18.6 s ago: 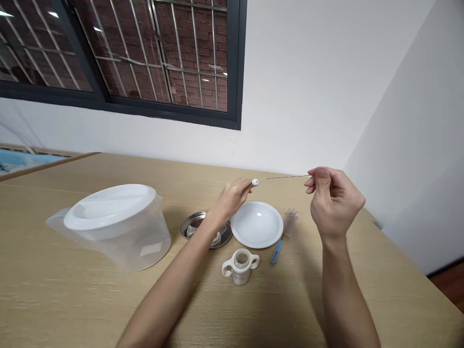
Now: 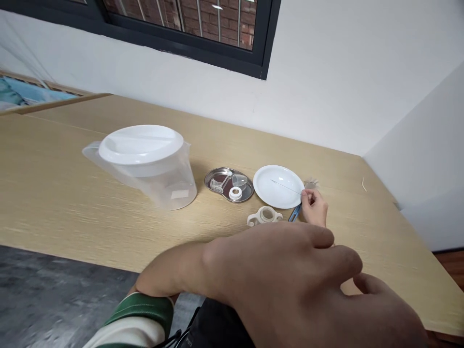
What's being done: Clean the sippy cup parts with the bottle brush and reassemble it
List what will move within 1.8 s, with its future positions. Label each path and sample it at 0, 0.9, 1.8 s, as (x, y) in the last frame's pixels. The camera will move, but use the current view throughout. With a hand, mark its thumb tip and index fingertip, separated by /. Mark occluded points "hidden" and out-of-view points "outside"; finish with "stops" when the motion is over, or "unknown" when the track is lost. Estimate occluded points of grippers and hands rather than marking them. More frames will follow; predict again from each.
left hand: (356, 288)/(354, 290) (358, 290)/(349, 292) (373, 296)/(356, 285)

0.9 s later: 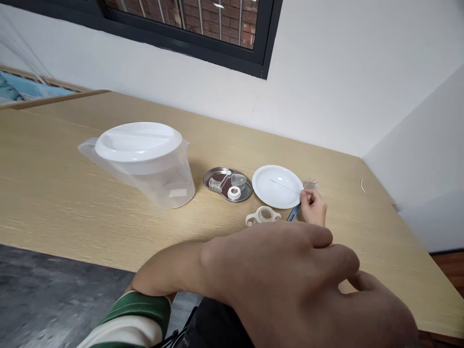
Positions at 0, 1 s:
left hand: (357, 292)/(348, 294) (373, 298)/(355, 287)

